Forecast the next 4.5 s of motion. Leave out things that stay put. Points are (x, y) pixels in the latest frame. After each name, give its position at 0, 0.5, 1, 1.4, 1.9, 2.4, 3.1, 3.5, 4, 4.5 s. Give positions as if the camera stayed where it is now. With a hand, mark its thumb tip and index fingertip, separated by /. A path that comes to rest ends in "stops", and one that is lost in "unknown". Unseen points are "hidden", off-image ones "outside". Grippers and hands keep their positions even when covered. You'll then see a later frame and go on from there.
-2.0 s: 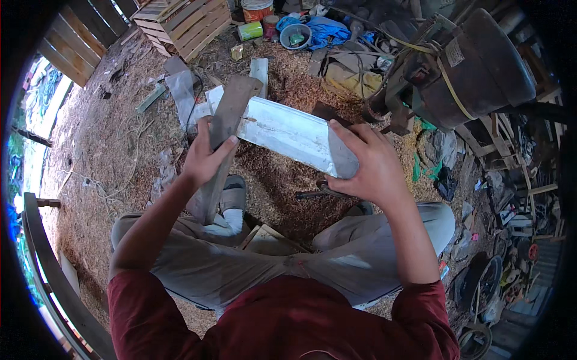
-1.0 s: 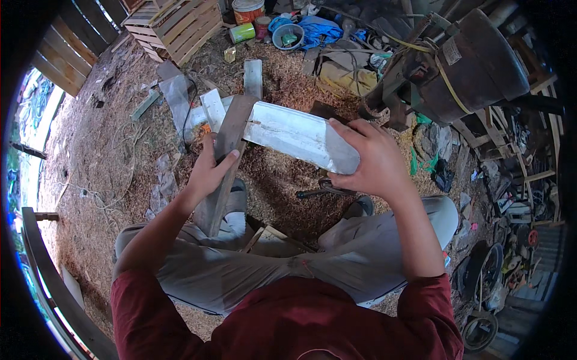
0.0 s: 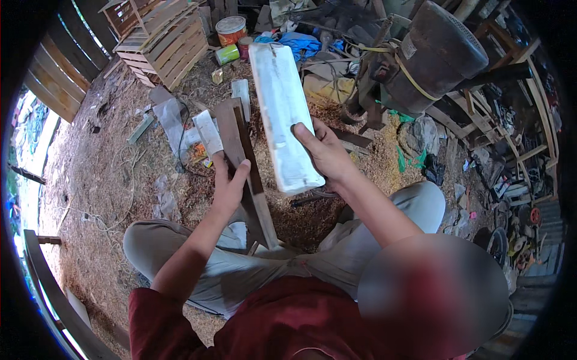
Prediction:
white painted wooden board: (285, 119) (295, 111) (304, 112) (298, 119) (290, 128) (281, 127) (227, 121) (217, 131) (207, 123) (201, 131)
brown slotted wooden piece: (243, 169) (245, 173) (240, 176) (240, 179) (241, 183) (239, 179) (195, 184) (196, 189) (195, 184) (196, 183)
left hand: (245, 161)/(231, 147) (244, 166)/(238, 154) (240, 167)/(232, 155) (247, 174)/(232, 158) (248, 182)/(233, 162) (243, 174)/(227, 155) (209, 163)/(213, 156) (205, 188)/(205, 169) (209, 181)/(204, 168) (208, 178)/(204, 168)
right hand: (293, 127)/(287, 126) (289, 127)/(299, 105) (270, 133)/(284, 96) (265, 137)/(282, 100) (256, 145)/(270, 106) (246, 143)/(255, 111) (204, 156)/(226, 105) (204, 160)/(216, 119) (208, 133)/(213, 120) (203, 139)/(205, 124)

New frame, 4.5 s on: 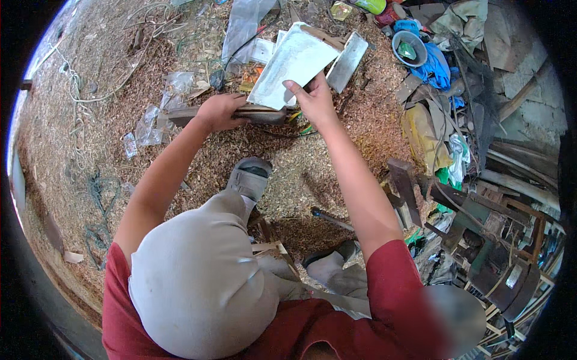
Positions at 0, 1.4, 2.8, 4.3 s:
white painted wooden board: (290, 67) (283, 81) (269, 170) (267, 178)
left hand: (245, 121)/(247, 103) (255, 113)/(258, 98) (244, 135)/(249, 119) (242, 145)/(247, 122)
right hand: (286, 82)/(301, 62) (281, 97)/(286, 79) (273, 159)/(270, 140) (270, 163)/(266, 146)

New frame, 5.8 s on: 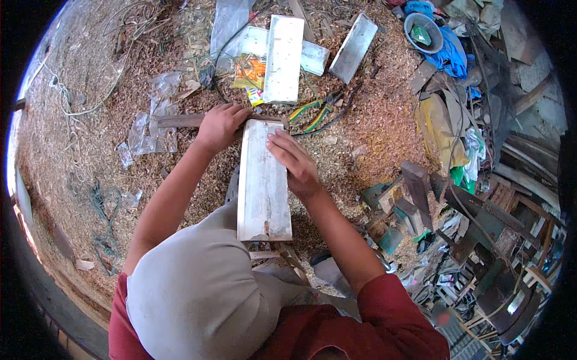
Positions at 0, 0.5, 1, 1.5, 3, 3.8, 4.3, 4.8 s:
white painted wooden board: (264, 180) (262, 178) (270, 171) (272, 124) (250, 126) (240, 128) (239, 119) (236, 132)
brown slotted wooden piece: (221, 121) (222, 126) (224, 127) (219, 129) (212, 129) (210, 128) (221, 128) (217, 135)
pliers with yellow-green handles: (315, 110) (315, 110) (315, 110) (315, 110) (306, 148) (295, 153) (299, 158) (304, 139)
left hand: (241, 129)/(247, 111) (245, 134)/(251, 117) (249, 140)/(253, 124) (256, 136)/(258, 122) (251, 134)/(251, 118) (245, 129)/(244, 115) (248, 128)/(248, 118) (248, 132)/(250, 121)
right hand: (278, 164)/(268, 144) (282, 161)/(269, 142) (281, 156)/(272, 137) (292, 125)/(290, 111) (291, 144)/(294, 146) (280, 154)/(276, 162) (284, 155)/(277, 161) (279, 141)/(289, 137)

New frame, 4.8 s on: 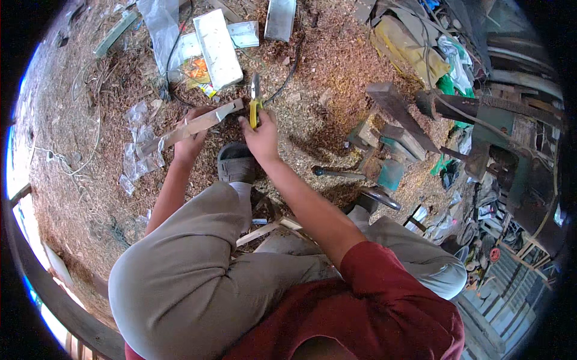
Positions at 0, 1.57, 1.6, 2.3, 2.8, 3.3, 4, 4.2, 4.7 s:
white painted wooden board: (201, 125) (197, 119) (196, 118) (217, 93) (226, 87) (226, 87) (219, 84) stops
pliers with yellow-green handles: (255, 104) (259, 86) (261, 85) (218, 145) (209, 137) (226, 95) (212, 88) (219, 111) (218, 99)
left hand: (210, 121)/(209, 111) (208, 120)/(203, 110) (208, 120)/(204, 111) (214, 116)/(213, 99) (216, 114)/(214, 102) (216, 118)/(214, 105) (213, 115)/(211, 104) (214, 117)/(213, 104) (223, 114)/(222, 98)
right hand: (243, 118)/(253, 112) (249, 99)/(255, 96) (251, 101)/(258, 97) (239, 149)/(246, 134) (223, 157)/(235, 122) (217, 132)/(210, 111) (225, 102)/(221, 137) (225, 136)/(221, 125) (225, 111)/(235, 148)

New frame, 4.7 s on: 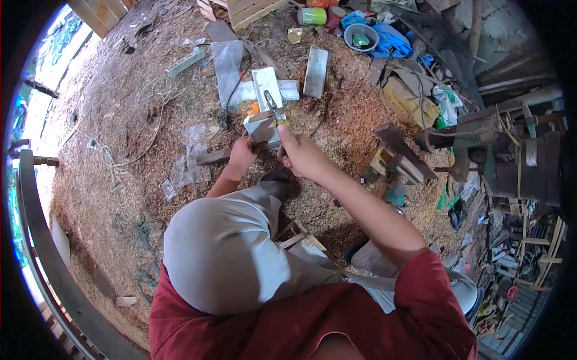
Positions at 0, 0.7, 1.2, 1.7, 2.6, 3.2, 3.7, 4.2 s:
white painted wooden board: (261, 127) (260, 129) (283, 169) (284, 158) (306, 142) (302, 146) stops
brown slotted wooden piece: (229, 153) (221, 156) (237, 165) (237, 165) (241, 166) (251, 125) (360, 65) (405, 133)
pliers with yellow-green handles: (278, 117) (325, 86) (300, 100) (291, 114) (272, 120) stops
left hand: (264, 148)/(264, 136) (257, 149)/(256, 138) (265, 175)/(263, 163) (261, 171)/(259, 166) (258, 176)/(256, 147) (258, 133)/(250, 98) (398, 62)/(371, 4) (431, 136)/(409, 89)
right hand: (280, 127)/(280, 157) (306, 103)/(289, 133) (305, 105)/(293, 141) (315, 123)/(316, 125) (297, 151)/(315, 132) (312, 145)/(315, 135) (395, 169)/(408, 128) (387, 219)/(419, 173)

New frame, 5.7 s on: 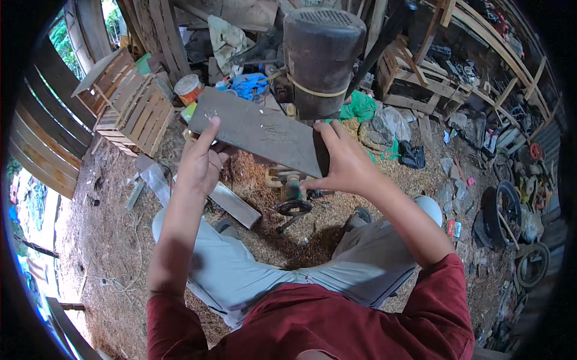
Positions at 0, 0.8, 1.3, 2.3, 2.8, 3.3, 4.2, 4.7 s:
brown slotted wooden piece: (260, 131) (309, 173) (314, 180) (306, 183) (302, 188) (303, 189) (311, 179) (319, 179)
left hand: (215, 121)/(220, 115) (260, 188)/(262, 167) (267, 193)/(268, 173) (276, 199)/(276, 179) (275, 207)/(280, 184) (276, 209)/(283, 192) (268, 193)/(268, 177) (274, 191)/(269, 173)
right hand: (310, 182)/(318, 124) (327, 181)/(324, 166) (332, 186)/(329, 170) (335, 187)/(331, 171) (336, 190)/(329, 175) (334, 192)/(328, 177) (334, 190)/(324, 184) (336, 188)/(325, 177)

